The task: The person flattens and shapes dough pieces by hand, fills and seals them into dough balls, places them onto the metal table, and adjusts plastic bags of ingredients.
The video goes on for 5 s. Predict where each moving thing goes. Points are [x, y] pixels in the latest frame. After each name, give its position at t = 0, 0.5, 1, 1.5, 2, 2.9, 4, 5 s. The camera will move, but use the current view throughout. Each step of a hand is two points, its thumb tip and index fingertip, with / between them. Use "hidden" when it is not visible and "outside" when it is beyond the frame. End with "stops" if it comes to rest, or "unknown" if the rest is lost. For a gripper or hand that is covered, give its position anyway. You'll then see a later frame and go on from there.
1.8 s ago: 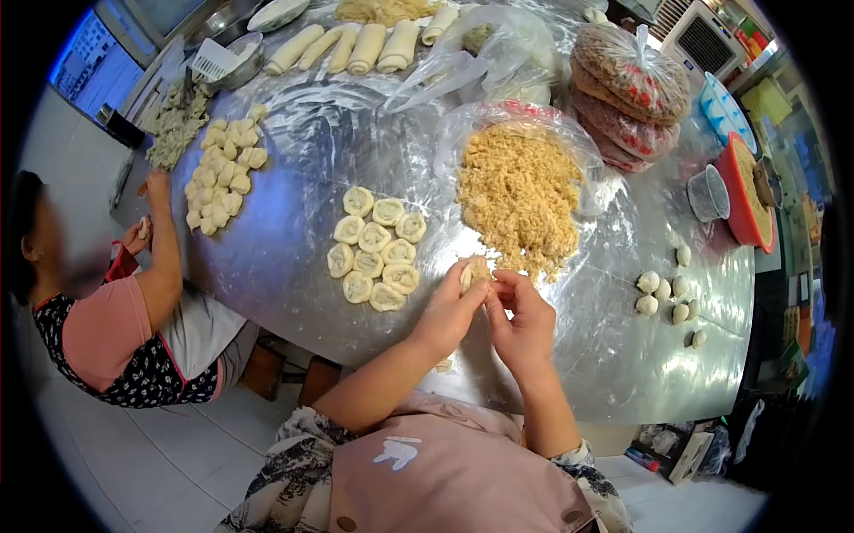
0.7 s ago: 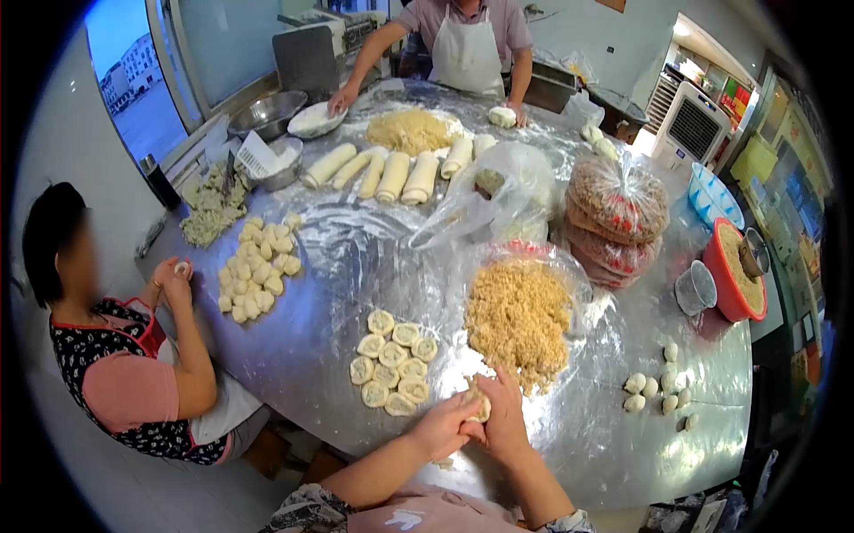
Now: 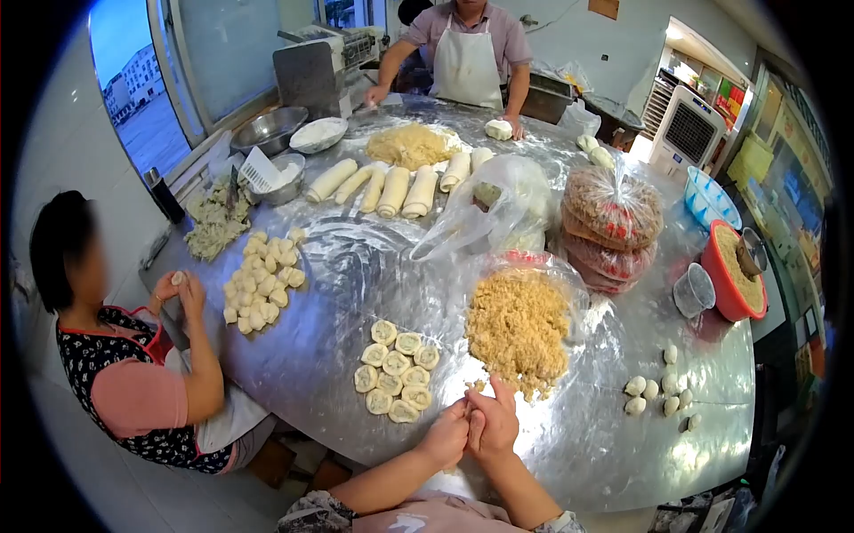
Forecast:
filled dough ball: [471, 414] [471, 412] [471, 409] [470, 407] [488, 409] [484, 417] hidden hidden
left hand: [478, 411]/[486, 392] [482, 415]/[492, 403] [495, 455]/[483, 403] [447, 387]/[460, 411] [456, 400]/[470, 414] [472, 422]/[465, 423] [436, 404]/[444, 424] [418, 386]/[434, 423]
right hand: [477, 408]/[476, 391] [497, 404]/[471, 392] [492, 399]/[501, 368] [486, 400]/[490, 377] [465, 415]/[454, 401] [475, 418]/[482, 408] [453, 460]/[453, 449] [446, 433]/[448, 415]

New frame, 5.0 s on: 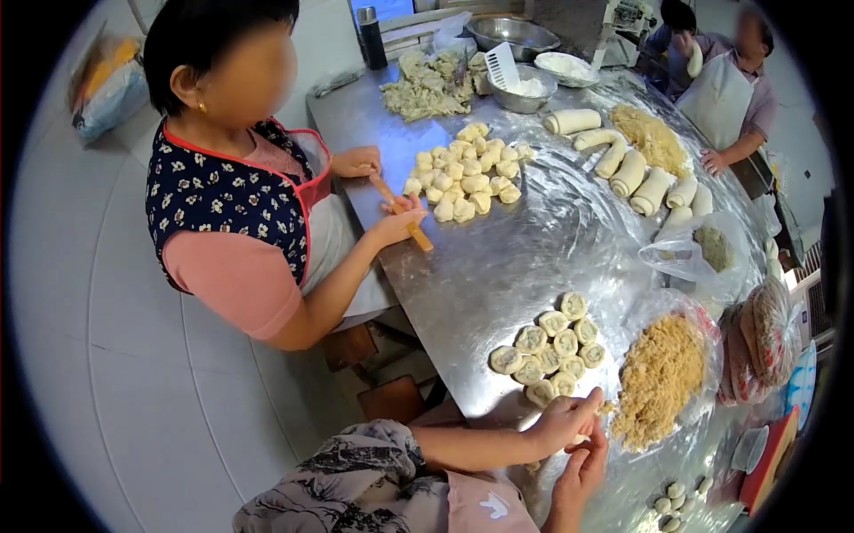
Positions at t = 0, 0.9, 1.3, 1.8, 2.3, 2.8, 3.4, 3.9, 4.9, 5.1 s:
plastic bag with yellow crumbly filling: [663, 370] [663, 370] [663, 370] [665, 374] [656, 387] [653, 405] stops
clear plastic bag of green filling: [707, 259] [707, 259] [707, 259] [707, 259] [707, 259] [707, 259] [711, 266] [709, 276] [709, 284] [708, 284]
left hand: [598, 390]/[580, 430] [604, 416]/[612, 410] [612, 419]/[615, 403] [677, 340]/[670, 288] [668, 381]/[672, 336] [694, 316]/[712, 277] [693, 292]/[709, 255] [683, 312]/[678, 307] [709, 335]/[703, 289] [711, 333]/[701, 287]
right hand: [584, 446]/[591, 429] [685, 498]/[680, 476] [703, 445]/[701, 439] [713, 374]/[732, 368] [693, 380]/[697, 372] [729, 315]/[743, 283] [713, 289]/[717, 264] [712, 333]/[718, 329] [706, 355]/[712, 345] [725, 339]/[725, 336]

